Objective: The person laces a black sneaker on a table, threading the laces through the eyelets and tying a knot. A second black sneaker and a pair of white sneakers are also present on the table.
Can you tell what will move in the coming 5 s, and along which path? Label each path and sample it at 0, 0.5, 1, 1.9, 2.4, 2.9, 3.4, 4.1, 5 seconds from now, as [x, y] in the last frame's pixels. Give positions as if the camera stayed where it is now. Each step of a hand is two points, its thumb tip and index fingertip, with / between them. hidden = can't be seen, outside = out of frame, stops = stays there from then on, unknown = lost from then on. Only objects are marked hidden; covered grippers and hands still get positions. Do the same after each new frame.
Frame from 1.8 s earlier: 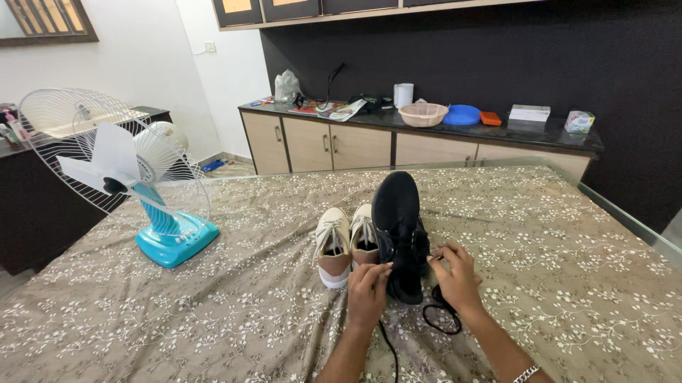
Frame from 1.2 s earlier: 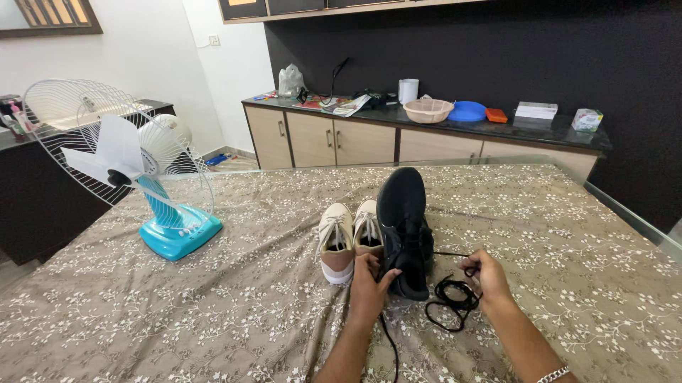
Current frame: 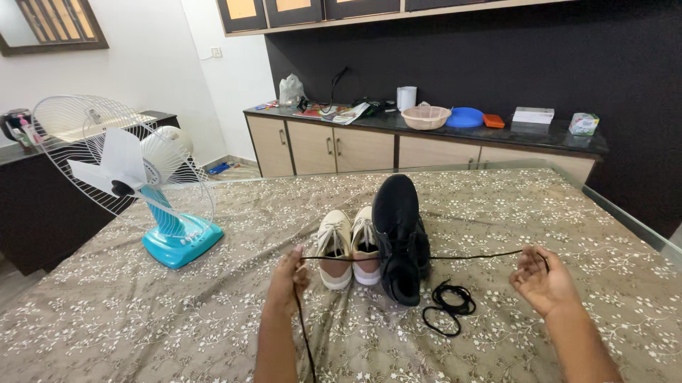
black shoelace: [403, 255] [401, 253] [400, 248] [397, 215] [406, 228] [405, 225] [404, 232] [401, 247] [403, 251]
left hand: [297, 247]/[301, 256] [371, 252]/[380, 277] [357, 238]/[365, 248] [396, 214]/[396, 216] [410, 247]/[394, 239] [401, 228]/[402, 221] [371, 223]/[375, 216] [297, 234]/[298, 228] [382, 254]/[363, 242]
right hand: [536, 244]/[530, 251] [452, 262]/[445, 277] [445, 237]/[434, 241] [405, 215]/[399, 218] [418, 211]/[410, 214] [418, 225]/[408, 225] [447, 225]/[437, 232] [502, 231]/[493, 231] [420, 278]/[432, 261]

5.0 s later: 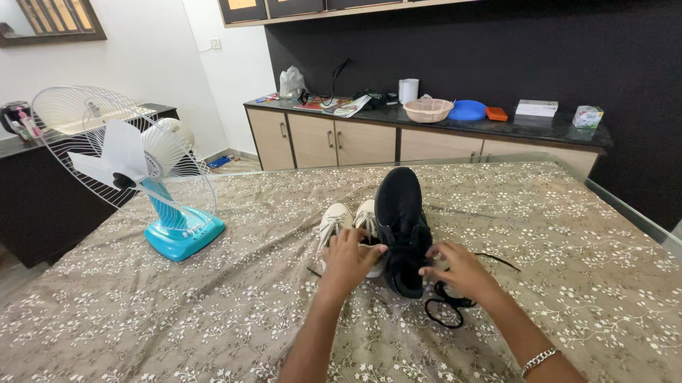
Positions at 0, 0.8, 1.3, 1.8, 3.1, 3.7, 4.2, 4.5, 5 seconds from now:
black shoelace: [404, 245] [401, 247] [404, 245] [400, 228] [392, 228] [398, 235] [393, 232] [397, 232] [402, 233]
left hand: [382, 247]/[363, 236] [375, 248]/[374, 258] [368, 244]/[372, 255] [378, 222]/[391, 228] [388, 234]/[386, 228] [396, 242]/[387, 218] [394, 238]/[391, 235] [394, 242]/[398, 235] [399, 239]/[392, 229]
right hand: [421, 271]/[432, 255] [426, 263]/[430, 262] [446, 250]/[441, 246] [422, 221]/[406, 223] [407, 223]/[408, 226] [406, 233]/[401, 230] [403, 237]/[395, 234] [408, 235]/[400, 234] [412, 244]/[410, 237]

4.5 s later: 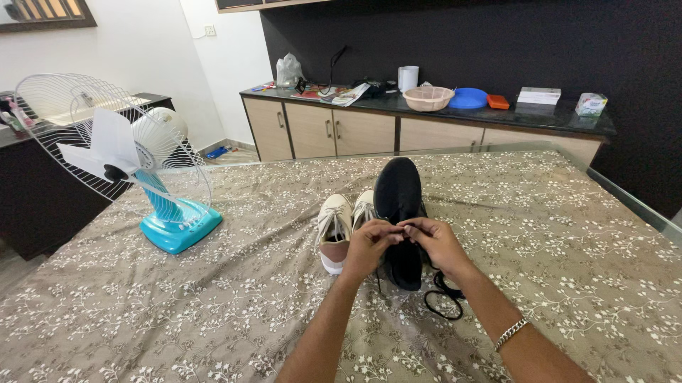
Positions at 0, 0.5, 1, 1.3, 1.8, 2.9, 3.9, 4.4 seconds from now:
black sneaker: [426, 233] [426, 233] [426, 233] [426, 233] [426, 233] [425, 235] [470, 199] [460, 195]
black shoelace: [399, 230] [401, 231] [397, 231] [394, 235] [395, 236] [439, 241] stops
left hand: [395, 236]/[398, 230] [399, 234]/[392, 224] [387, 223]/[388, 221] [369, 213]/[363, 209] [357, 210]/[337, 208] [412, 307]/[404, 273] [413, 254]/[410, 243] [419, 253]/[416, 224]
right hand: [408, 229]/[401, 228] [413, 239]/[410, 231] [409, 241]/[404, 234] [417, 258]/[418, 253] [434, 272]/[432, 267] [423, 244]/[423, 214] [482, 220]/[490, 202] [476, 238]/[487, 220]

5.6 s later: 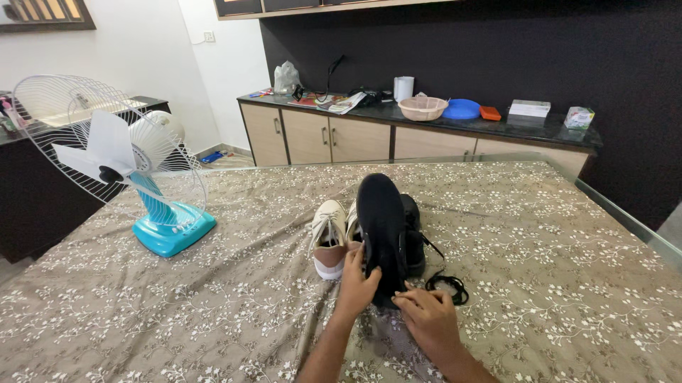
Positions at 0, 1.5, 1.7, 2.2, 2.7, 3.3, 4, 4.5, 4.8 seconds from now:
black shoelace: [448, 288] [428, 289] [450, 304] [435, 299] [420, 296] [499, 283] [512, 306] stops
left hand: [379, 267]/[363, 242] [420, 256]/[420, 258] [402, 243]/[406, 254] [421, 266]/[421, 246] [383, 250]/[379, 263] [325, 236]/[335, 243] [399, 239]/[395, 224] [405, 241]/[399, 230] [401, 240]/[400, 229]
right hand: [399, 307]/[396, 297] [450, 256]/[446, 253] [458, 251]/[449, 253] [444, 253]/[437, 252] [452, 256]/[449, 254] [606, 222]/[624, 223] [418, 246]/[411, 242] [416, 238]/[416, 234] [413, 240]/[414, 231]

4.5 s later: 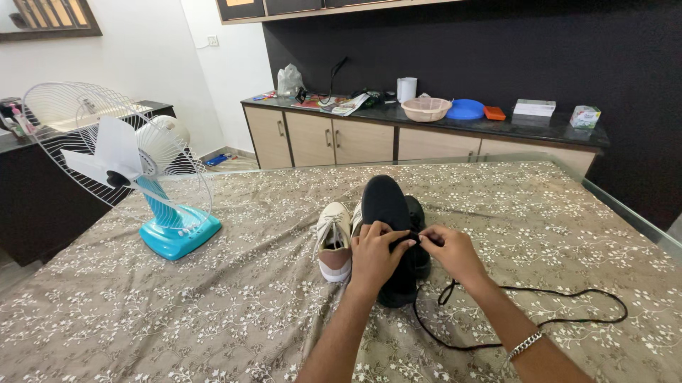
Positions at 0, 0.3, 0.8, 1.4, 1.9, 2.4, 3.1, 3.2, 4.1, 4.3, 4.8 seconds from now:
black shoelace: [522, 311] [523, 311] [522, 310] [523, 313] [523, 312] [520, 293] [507, 302] stops
left hand: [412, 243]/[406, 232] [407, 242]/[407, 231] [408, 239]/[403, 234] [388, 223]/[386, 221] [366, 200]/[367, 193] [344, 204]/[348, 197] [403, 209]/[402, 193] [396, 205]/[388, 188] [389, 236]/[378, 225] [387, 235]/[376, 224] [379, 232]/[368, 221]
right hand: [422, 240]/[423, 236] [420, 242]/[421, 233] [412, 239]/[415, 225] [406, 254]/[411, 228] [383, 244]/[389, 207] [413, 245]/[422, 218] [419, 212]/[406, 205] [449, 197]/[433, 195] [398, 224]/[397, 216] [398, 224]/[397, 217] [394, 225]/[395, 222]

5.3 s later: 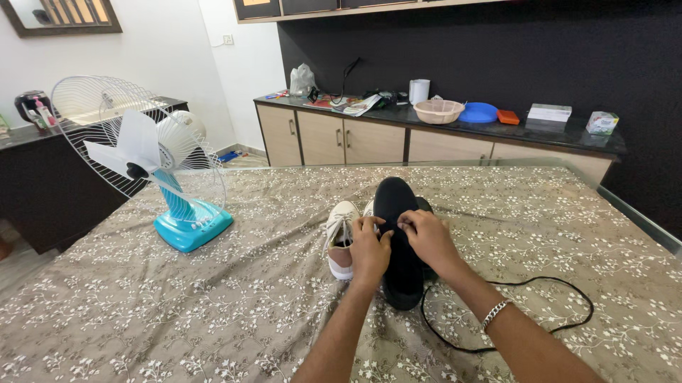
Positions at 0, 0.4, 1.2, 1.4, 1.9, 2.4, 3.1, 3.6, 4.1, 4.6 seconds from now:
black shoelace: [521, 307] [521, 308] [522, 309] [522, 309] [521, 309] [522, 307] [521, 306] [522, 308] [518, 306] [514, 292]
left hand: [391, 232]/[381, 223] [392, 233]/[380, 225] [393, 234]/[377, 224] [393, 234]/[380, 214] [393, 231]/[389, 222] [395, 231]/[393, 223] [390, 228]/[388, 224] [353, 227]/[347, 222] [379, 230]/[376, 230] [304, 224]/[309, 228]
right hand: [402, 225]/[401, 221] [402, 229]/[406, 223] [404, 228]/[409, 221] [401, 226]/[407, 220] [403, 239]/[420, 228] [416, 233]/[426, 239] [424, 233]/[434, 225] [410, 238]/[432, 224] [404, 266]/[434, 230] [415, 265]/[426, 237]

